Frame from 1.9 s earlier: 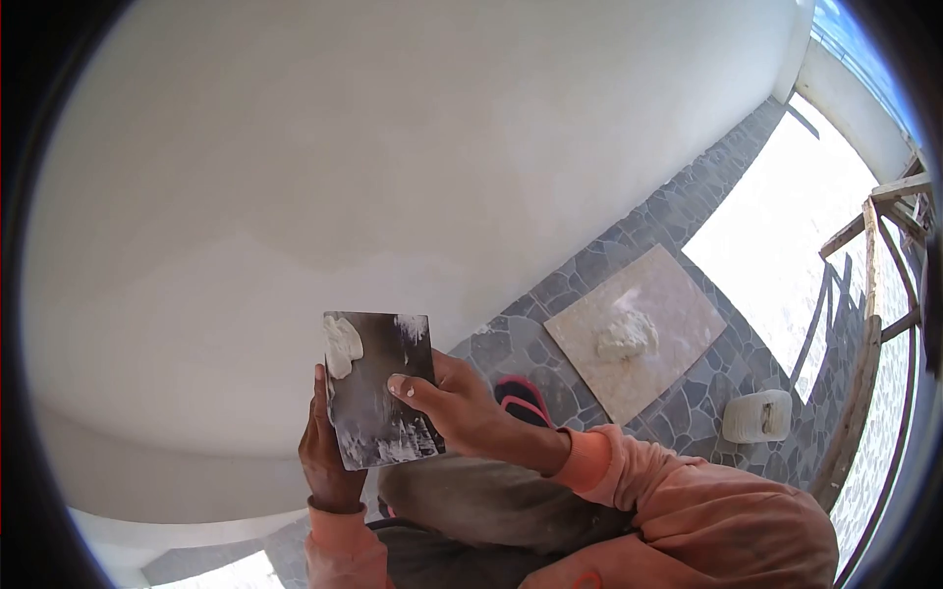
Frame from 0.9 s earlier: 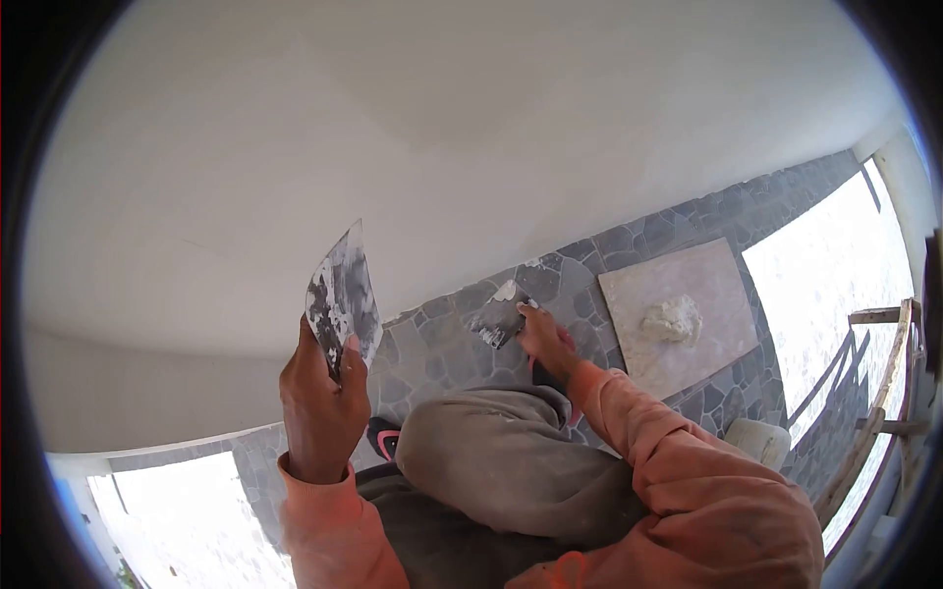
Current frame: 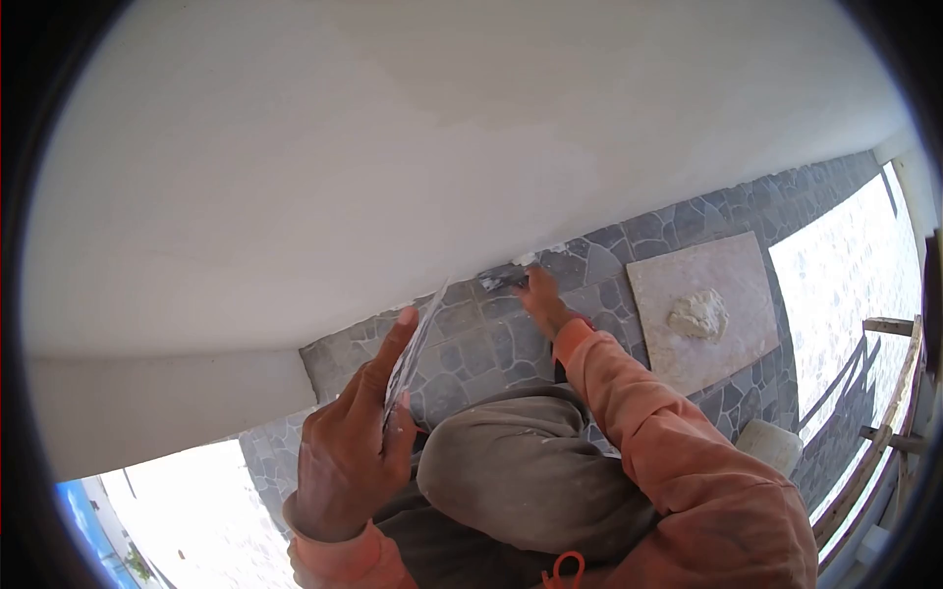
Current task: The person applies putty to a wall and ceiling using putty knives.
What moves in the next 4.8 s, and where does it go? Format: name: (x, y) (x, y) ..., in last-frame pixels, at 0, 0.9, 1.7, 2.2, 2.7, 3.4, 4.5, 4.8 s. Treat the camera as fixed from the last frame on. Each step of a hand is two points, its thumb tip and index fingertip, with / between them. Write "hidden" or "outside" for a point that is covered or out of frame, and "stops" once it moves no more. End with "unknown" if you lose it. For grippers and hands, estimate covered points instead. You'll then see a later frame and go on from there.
dark metal putty scraper: (504, 277) (504, 254) (491, 201) (540, 293) (518, 278) (518, 261) (534, 198) (577, 223)
wide putty-smeared metal scraper: (415, 346) (401, 370) (399, 386) (393, 391) (411, 358) (422, 350) (381, 363) (331, 378)
left hand: (393, 403)/(400, 322) (389, 418)/(393, 332) (381, 436)/(380, 354) (387, 436)/(379, 368) (399, 406)/(401, 334) (400, 404)/(415, 321) (374, 415)/(357, 351) (304, 404)/(302, 343)
right hand: (506, 288)/(522, 271) (526, 238)/(531, 233) (532, 171)/(517, 164) (567, 282)/(560, 275) (540, 266)/(533, 261) (544, 251)/(537, 244) (578, 172)/(558, 173) (652, 209)/(618, 187)

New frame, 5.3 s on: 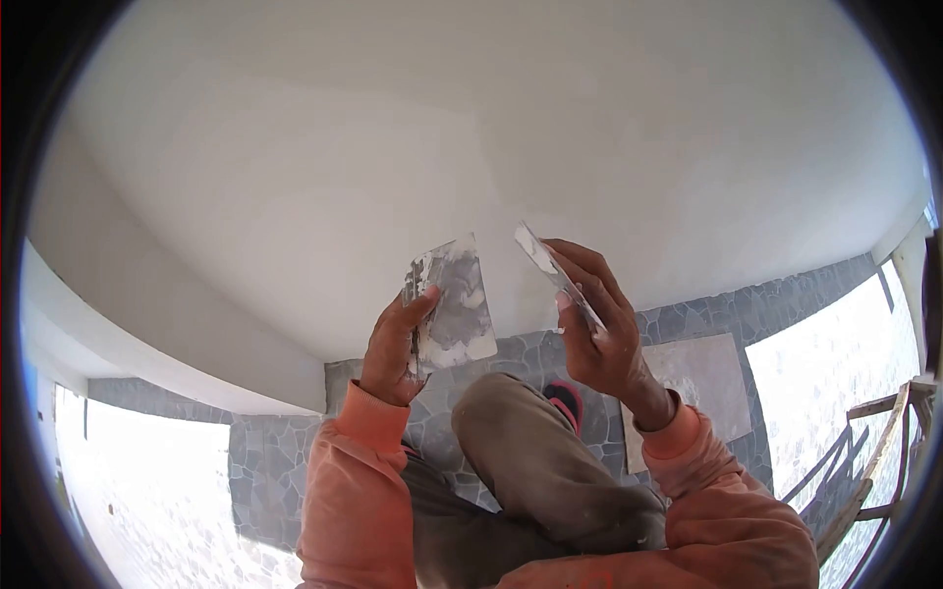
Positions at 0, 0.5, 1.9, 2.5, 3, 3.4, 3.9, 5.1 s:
dark metal putty scraper: (556, 275) (534, 296) (520, 296) (519, 314) (550, 346) (542, 347) stops
wide putty-smeared metal scraper: (452, 305) (447, 316) (463, 276) (469, 294) (449, 312) (463, 305) (457, 307) (467, 298)
left hand: (434, 287)/(453, 273) (431, 299)/(440, 279) (464, 309)/(450, 273) (469, 315)/(460, 295) (431, 297)/(428, 308) (447, 298)/(448, 310) (444, 305)/(435, 297) (454, 302)/(440, 279)
right hand: (569, 309)/(550, 251) (552, 323)/(506, 295) (536, 294)/(530, 290) (535, 319)/(526, 315) (565, 344)/(561, 339) (551, 339)/(549, 342) (530, 359)/(541, 350) (538, 351)/(544, 349)

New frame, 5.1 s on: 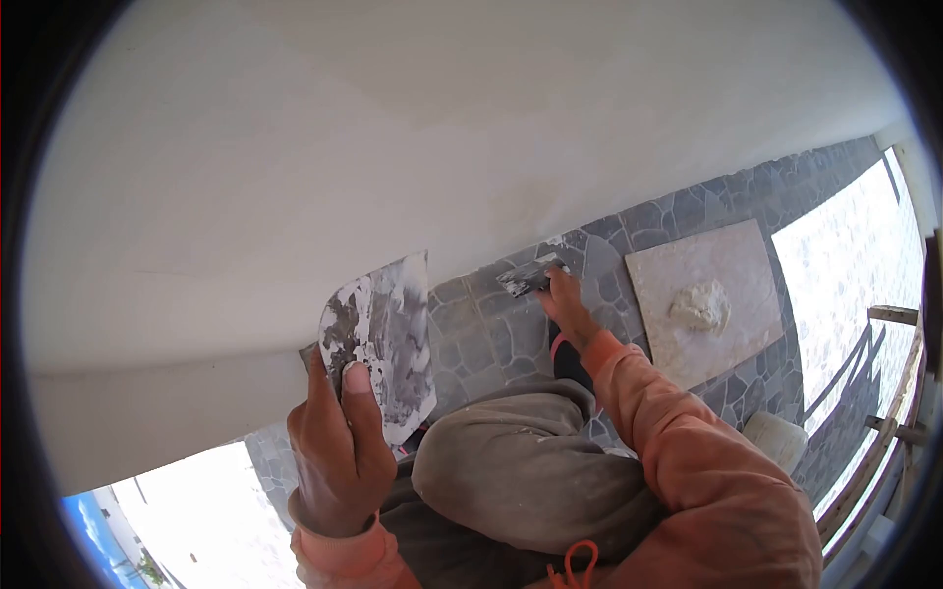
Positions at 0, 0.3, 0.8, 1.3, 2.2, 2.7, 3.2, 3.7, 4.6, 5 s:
dark metal putty scraper: (532, 277) (531, 265) (531, 260) (533, 266) (526, 248) (525, 244) (542, 259) (536, 247) (560, 244) (540, 219)
wide putty-smeared metal scraper: (382, 348) (382, 345) (379, 345) (382, 343) (387, 348) (388, 356) (388, 348) (392, 351) (375, 375) (379, 373)
left hand: (357, 374)/(326, 326) (358, 374)/(328, 325) (358, 373)/(327, 327) (361, 364)/(337, 323) (365, 374)/(341, 324) (365, 378)/(342, 327) (365, 373)/(345, 324) (368, 372)/(350, 321) (352, 396)/(329, 347) (353, 394)/(331, 343)
right hand: (532, 276)/(539, 270) (527, 275)/(540, 257) (531, 272)/(539, 255) (531, 279)/(541, 260) (534, 239)/(535, 240) (547, 237)/(542, 236) (543, 267)/(555, 253) (541, 241)/(545, 238) (559, 246)/(568, 231) (521, 228)/(552, 210)

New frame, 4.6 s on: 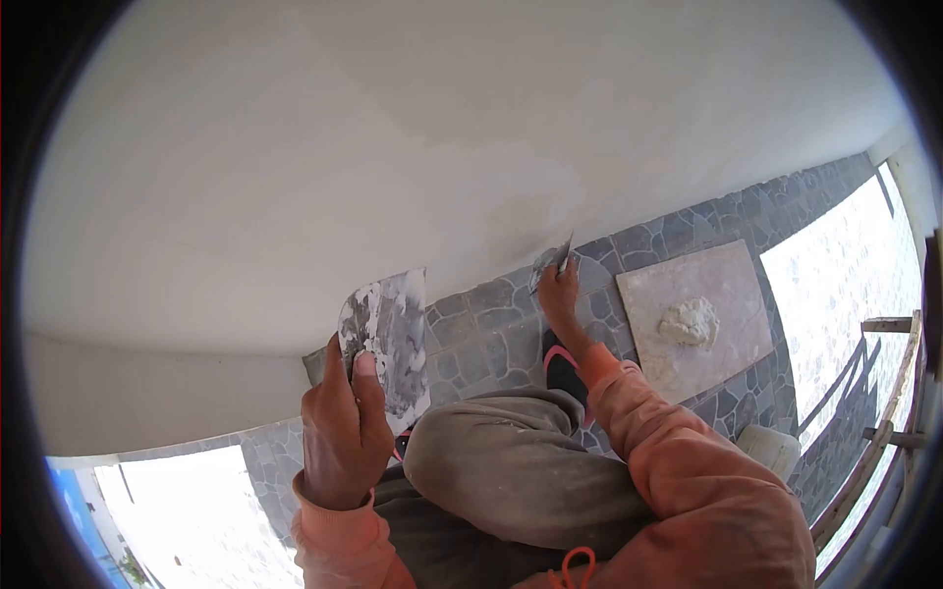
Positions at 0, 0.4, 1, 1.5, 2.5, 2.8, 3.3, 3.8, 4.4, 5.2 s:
dark metal putty scraper: (553, 261) (535, 237) (547, 255) (549, 273) (532, 271) (533, 254) (525, 263) (496, 247) (504, 288) (562, 270)
left hand: (365, 364)/(348, 322) (367, 360)/(351, 318) (376, 356)/(359, 318) (369, 359)/(357, 319) (377, 356)/(355, 318) (372, 360)/(351, 321) (368, 359)/(359, 332) (353, 361)/(339, 329) (355, 338)/(378, 319) (351, 350)/(363, 320)
right hand: (552, 262)/(560, 249) (517, 245)/(546, 230) (552, 255)/(555, 242) (554, 279)/(557, 260) (534, 270)/(542, 263) (545, 250)/(543, 242) (538, 260)/(537, 249) (501, 243)/(510, 219) (532, 326)/(515, 263) (575, 299)/(559, 255)

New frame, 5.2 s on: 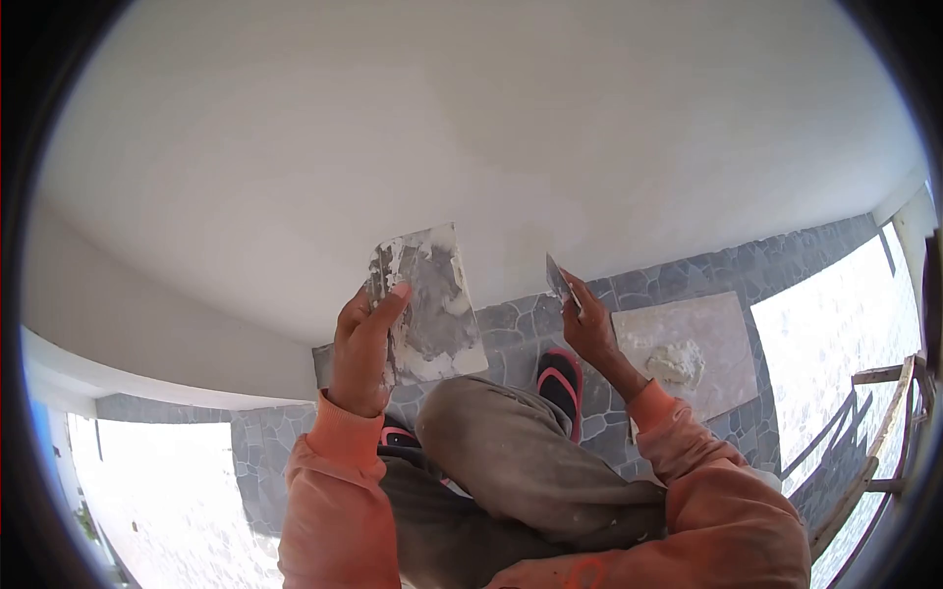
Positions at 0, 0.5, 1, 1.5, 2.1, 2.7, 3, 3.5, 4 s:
dark metal putty scraper: (561, 283) (543, 254) (541, 248) (541, 260) (531, 254) (521, 271) (550, 253) (562, 269) (532, 278)
right hand: (570, 308)/(560, 270) (533, 276)/(533, 242) (533, 269)/(545, 236) (530, 274)/(543, 253) (517, 278)/(529, 242) (516, 299)/(519, 262) (543, 276)/(554, 236) (553, 283)/(563, 257) (531, 291)/(539, 266)

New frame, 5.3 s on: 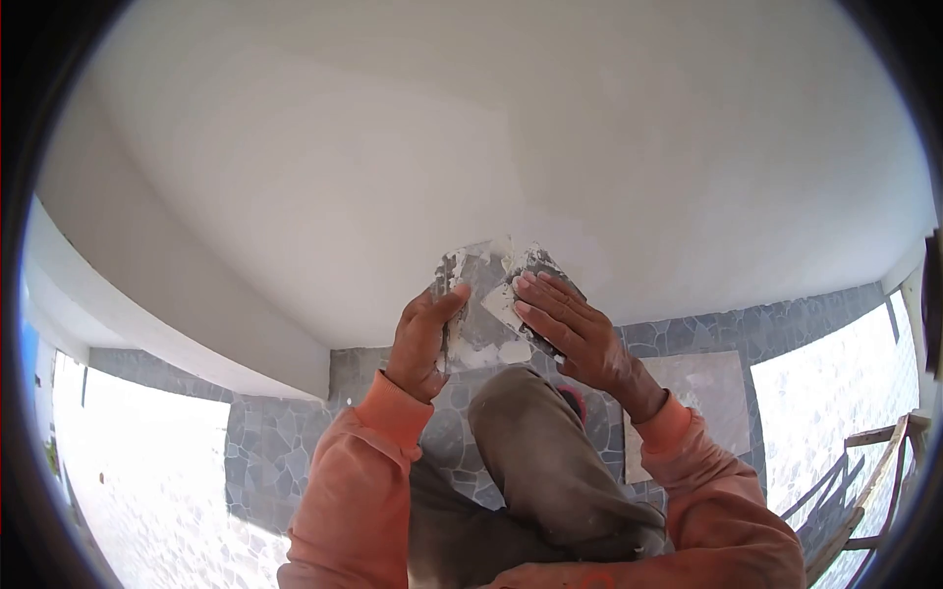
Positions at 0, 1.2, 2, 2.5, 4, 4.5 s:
dark metal putty scraper: (542, 297) (683, 352) (732, 409) (727, 416) (686, 441) (672, 444)
wide putty-smeared metal scraper: (480, 303) (675, 316) (723, 302) (599, 289) (548, 298) (545, 300)
left hand: (463, 288)/(478, 280) (667, 334)/(667, 307) (728, 281)/(708, 295) (604, 259)/(582, 256) (542, 287)/(526, 264) (538, 287)/(524, 266)
right hand: (557, 338)/(519, 303) (700, 349)/(692, 340) (728, 417)/(730, 404) (713, 415)/(713, 411) (673, 440)/(678, 430) (657, 446)/(662, 432)

